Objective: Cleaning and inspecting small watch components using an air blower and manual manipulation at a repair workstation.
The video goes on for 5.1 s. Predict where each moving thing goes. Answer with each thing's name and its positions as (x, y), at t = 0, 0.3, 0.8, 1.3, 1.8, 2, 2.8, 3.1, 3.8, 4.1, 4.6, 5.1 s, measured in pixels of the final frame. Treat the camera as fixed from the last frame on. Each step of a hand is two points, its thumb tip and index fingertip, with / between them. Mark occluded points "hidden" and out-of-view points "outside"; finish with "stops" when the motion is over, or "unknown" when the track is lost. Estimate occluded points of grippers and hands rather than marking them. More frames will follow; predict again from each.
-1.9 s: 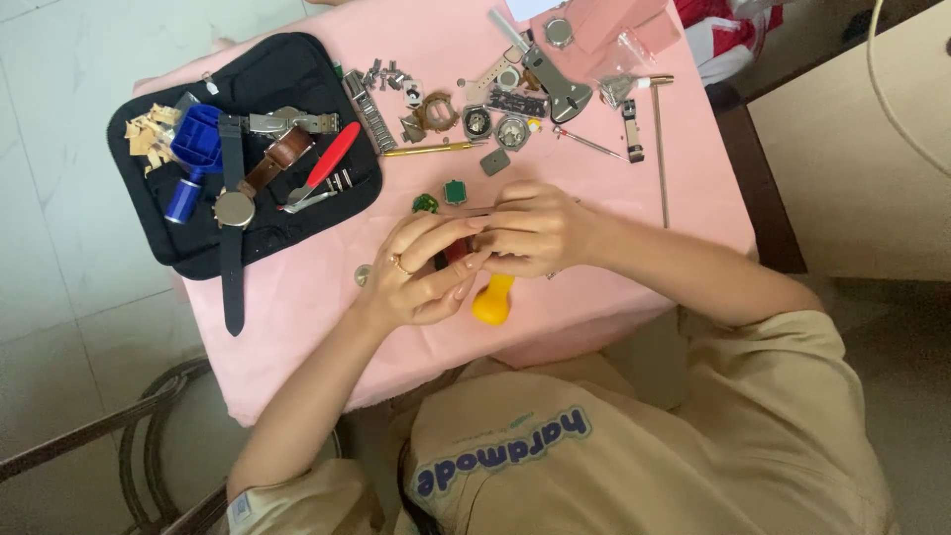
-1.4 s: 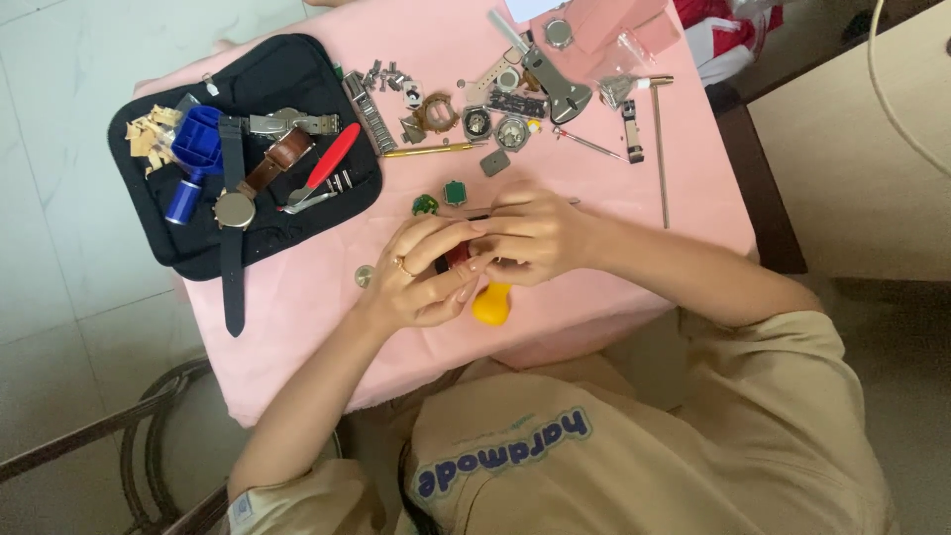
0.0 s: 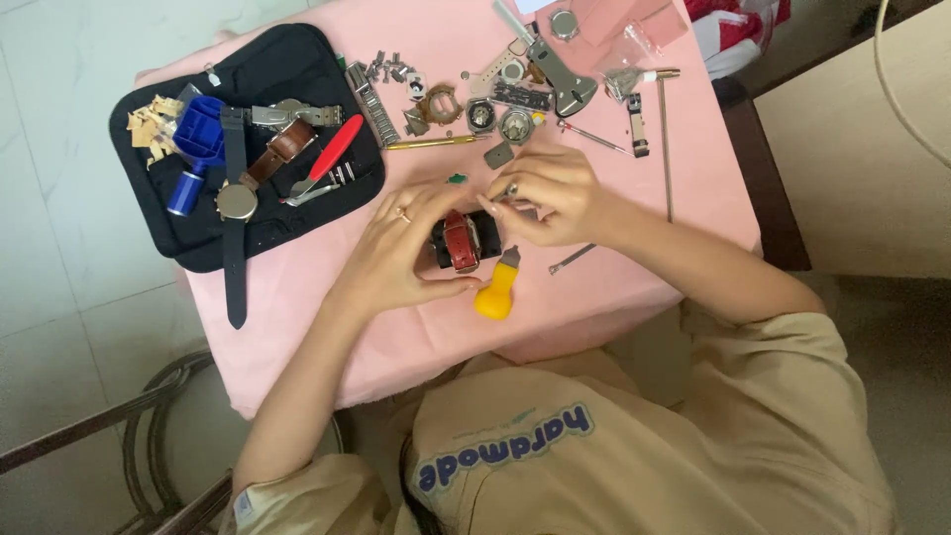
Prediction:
red-strap watch in black case holder: (465, 241) (464, 244) (459, 238) (459, 239) (283, 141) (262, 135) (225, 144) (217, 132) stops
round green circuit board: (426, 199) (426, 199) (426, 199) (426, 199) (426, 199) (426, 199) (426, 199) (426, 199) (426, 199) (422, 203) (438, 174) (453, 168)
small metal precision screwdriver: (505, 193) (503, 181) (513, 178) (521, 166) (540, 140) (541, 130) (532, 114) (525, 124) (507, 145) (508, 149) (480, 150) (479, 164)
left hand: (484, 283)/(470, 189) (464, 270)/(467, 201) (447, 274)/(455, 177) (449, 276)/(460, 186) (330, 165)/(211, 97) (299, 148)/(178, 91) (280, 136)/(138, 108) (260, 128)/(130, 105) (427, 217)/(409, 189) (424, 220)/(408, 198) (449, 187)/(433, 177) (471, 202)/(450, 159)
right hand: (486, 205)/(483, 202) (483, 190)/(490, 190) (486, 189)/(485, 190) (492, 174)/(499, 175) (512, 139)/(521, 141) (516, 130)/(532, 141) (511, 119)/(544, 149) (503, 129)/(532, 154) (487, 149)/(491, 149) (492, 154)/(497, 154) (465, 154)/(461, 144) (463, 161)/(461, 156)

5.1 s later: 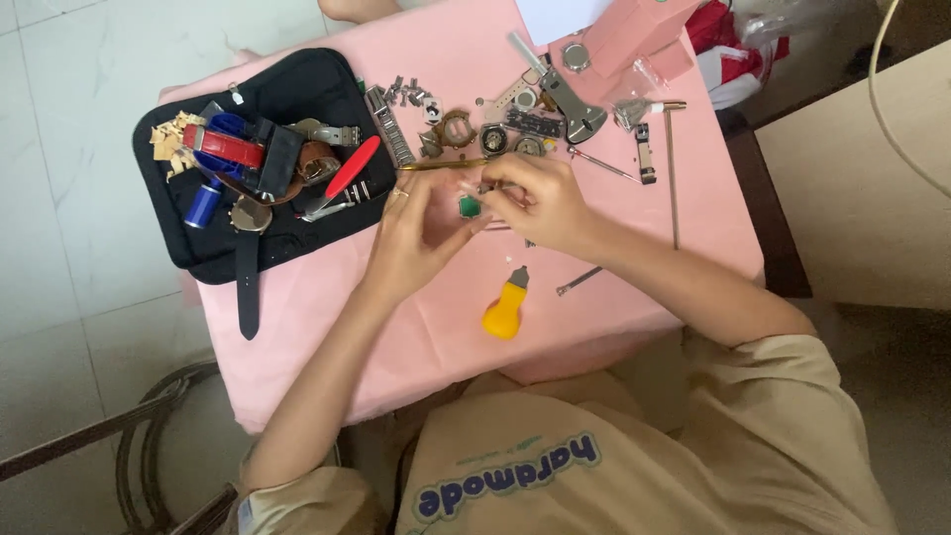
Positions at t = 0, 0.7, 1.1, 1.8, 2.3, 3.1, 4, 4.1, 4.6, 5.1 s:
round green circuit board: (470, 191) (491, 185) (485, 192) (478, 197) (458, 203) (459, 208) (469, 188) (472, 189) (470, 191) (481, 181)
teal watch module with white rim: (470, 207) (470, 207) (474, 216) (475, 211) (453, 206) (452, 210) (461, 190) (465, 191) (462, 193) (447, 185)
small metal precision screwdriver: (492, 187) (507, 186) (503, 192) (502, 198) (498, 214) (493, 217) (504, 199) (505, 198) (502, 202) (515, 195)
left hand: (483, 223)/(465, 182) (475, 237)/(465, 207) (469, 230)/(465, 207) (471, 225)/(468, 188) (457, 218)/(444, 170) (440, 224)/(427, 159) (442, 209)/(452, 163) (444, 211)/(457, 167) (442, 211)/(455, 168) (421, 203)/(438, 163)
right hand: (476, 184)/(475, 179) (484, 181)/(486, 179) (473, 193)/(474, 186) (475, 191)/(468, 185) (467, 217)/(460, 191) (467, 219)/(462, 196) (469, 196)/(474, 166) (470, 198)/(476, 167) (469, 196)/(474, 171) (480, 186)/(487, 159)

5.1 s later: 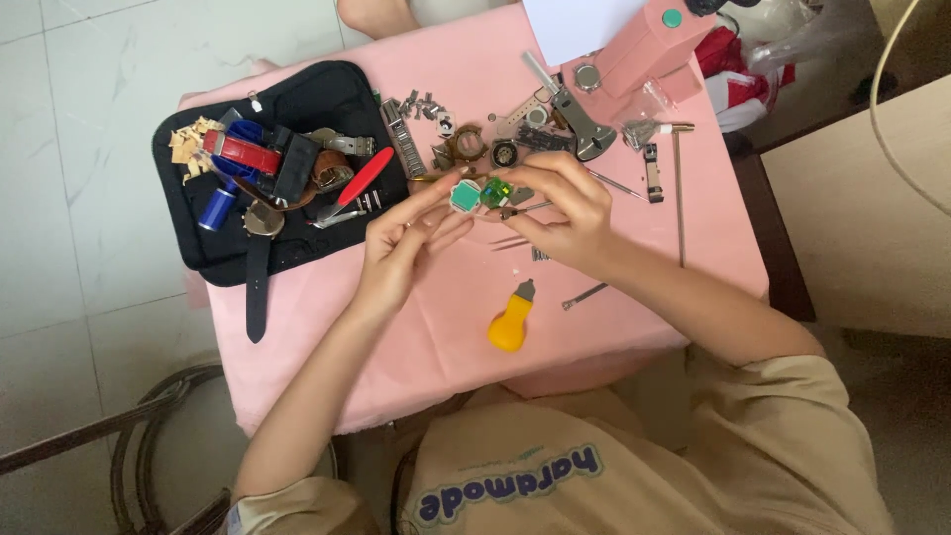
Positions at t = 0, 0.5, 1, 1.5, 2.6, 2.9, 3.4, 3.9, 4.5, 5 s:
round green circuit board: (496, 193) (492, 199) (485, 218) (478, 228) (483, 211) stops
teal watch module with white rim: (465, 196) (458, 196) (474, 218) (475, 230) (465, 212) stops
small metal precision screwdriver: (528, 208) (523, 215) (515, 221) (502, 236) (511, 219) stops
left hand: (435, 213)/(453, 174) (429, 211)/(447, 177) (472, 230)/(473, 196) (463, 225)/(451, 182) (454, 216)/(457, 187) (459, 222)/(456, 195) (449, 221)/(457, 173) (456, 224)/(473, 178) (449, 227)/(470, 183) (439, 223)/(462, 183)
right hand: (494, 199)/(501, 173) (492, 207)/(499, 178) (472, 228)/(489, 202) (477, 234)/(476, 212) (478, 221)/(484, 192) stops

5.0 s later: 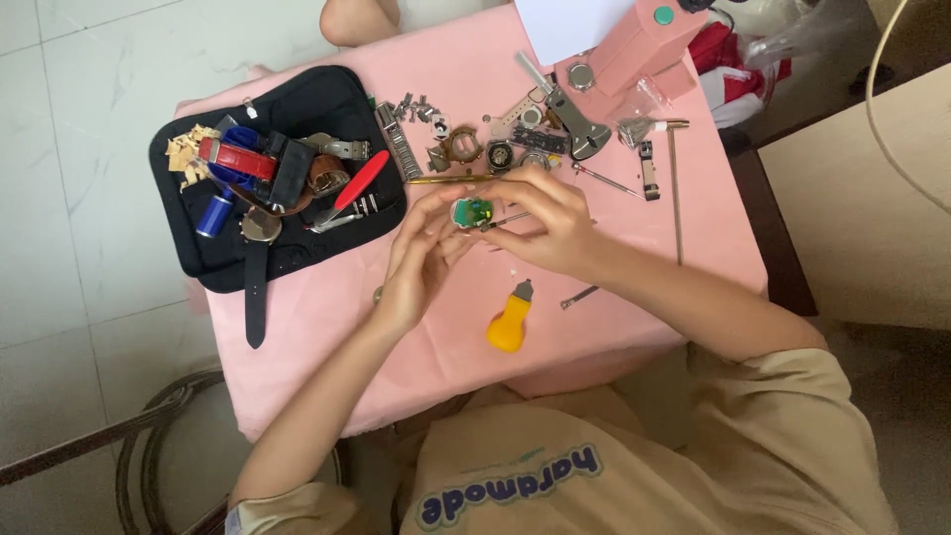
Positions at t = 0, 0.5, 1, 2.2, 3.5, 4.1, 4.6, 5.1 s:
small metal precision screwdriver: (508, 220) (504, 229) (497, 241) (504, 227) (503, 232) (507, 227) stops
left hand: (433, 225)/(455, 185) (427, 223)/(453, 184) (436, 227)/(452, 181) (430, 233)/(446, 182) (450, 229)/(445, 175) (426, 229)/(443, 179) (431, 237)/(443, 179) (461, 238)/(451, 177)
right hand: (469, 221)/(480, 193) (471, 224)/(472, 197) (470, 226)/(459, 202) (474, 221)/(475, 196) (469, 233)/(472, 195) (473, 227)/(478, 201) (482, 221)/(485, 196) (463, 233)/(472, 199)

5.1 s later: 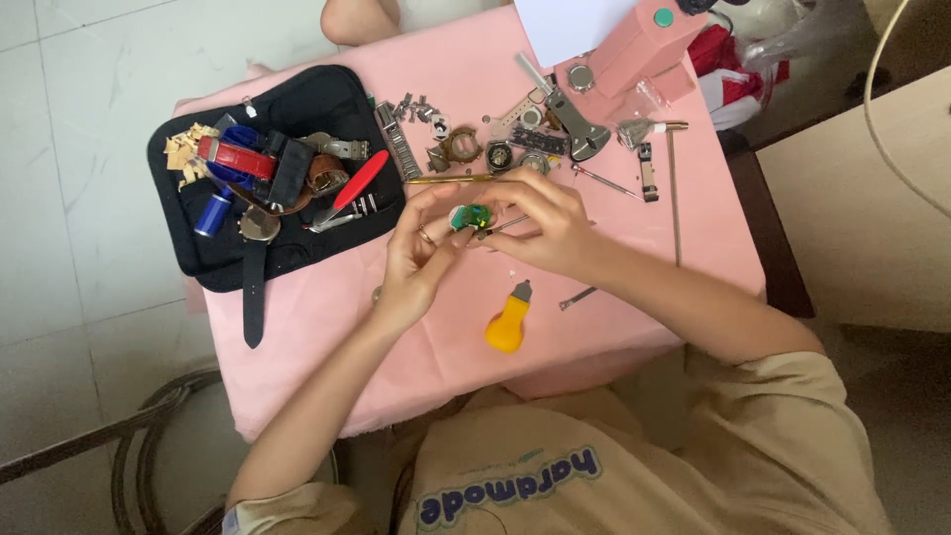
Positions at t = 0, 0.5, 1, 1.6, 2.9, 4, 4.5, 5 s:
round green circuit board: (477, 217) (475, 211) (474, 212) (473, 214) (473, 216) (472, 235) (467, 236) (474, 258)
teal watch module with white rim: (461, 217) (454, 206) (466, 211) (469, 214) (465, 216) (467, 238) (464, 240) hidden
small metal precision screwdriver: (507, 224) (505, 223) (505, 224) (504, 226) (502, 228) (503, 248) stops
left hand: (461, 239)/(453, 177) (442, 226)/(445, 175) (443, 233)/(457, 176) (437, 234)/(460, 176) (452, 237)/(471, 185) (453, 228)/(452, 175) (440, 231)/(436, 179) (454, 242)/(414, 175)
right hand: (464, 233)/(473, 200) (471, 218)/(474, 190) (474, 222)/(476, 191) (475, 223)/(476, 195) (471, 227)/(474, 200) (470, 242)/(477, 221) (472, 242)/(480, 220) (477, 238)/(478, 232)

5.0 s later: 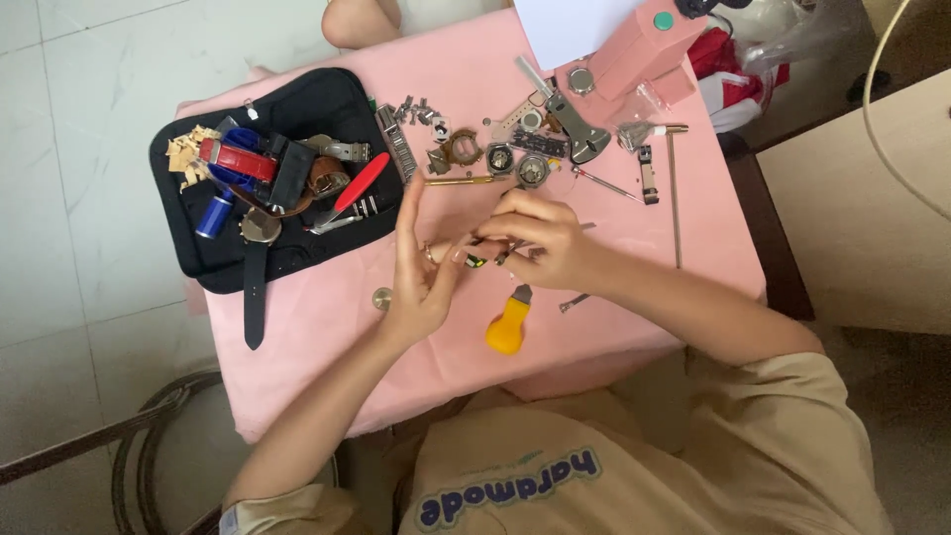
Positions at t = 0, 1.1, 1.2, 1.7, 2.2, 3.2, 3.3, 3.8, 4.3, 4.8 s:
teal watch module with white rim: hidden (477, 248) (475, 243) (475, 242) (473, 251) (476, 268) (476, 269) (477, 273) (475, 269) (471, 251)
small metal precision screwdriver: (507, 251) (507, 238) (509, 234) (507, 235) (508, 251) (515, 264) (515, 268) (517, 272) (515, 270) (511, 242)
left hand: (454, 245)/(414, 178) (485, 264)/(445, 184) (481, 261)/(443, 184) (454, 239)/(477, 244) (450, 246)/(461, 261) (457, 253)/(467, 275) (457, 254)/(465, 277) (456, 259)/(466, 281) (454, 251)/(463, 276) (447, 234)/(462, 264)
right hand: (477, 240)/(477, 234) (475, 238)/(486, 240) (475, 233)/(485, 236) (473, 230)/(481, 234) (477, 235)/(488, 254) (474, 250)/(486, 265) (476, 252)/(488, 266) (482, 262)/(493, 272) (480, 253)/(490, 266) (472, 237)/(485, 258)

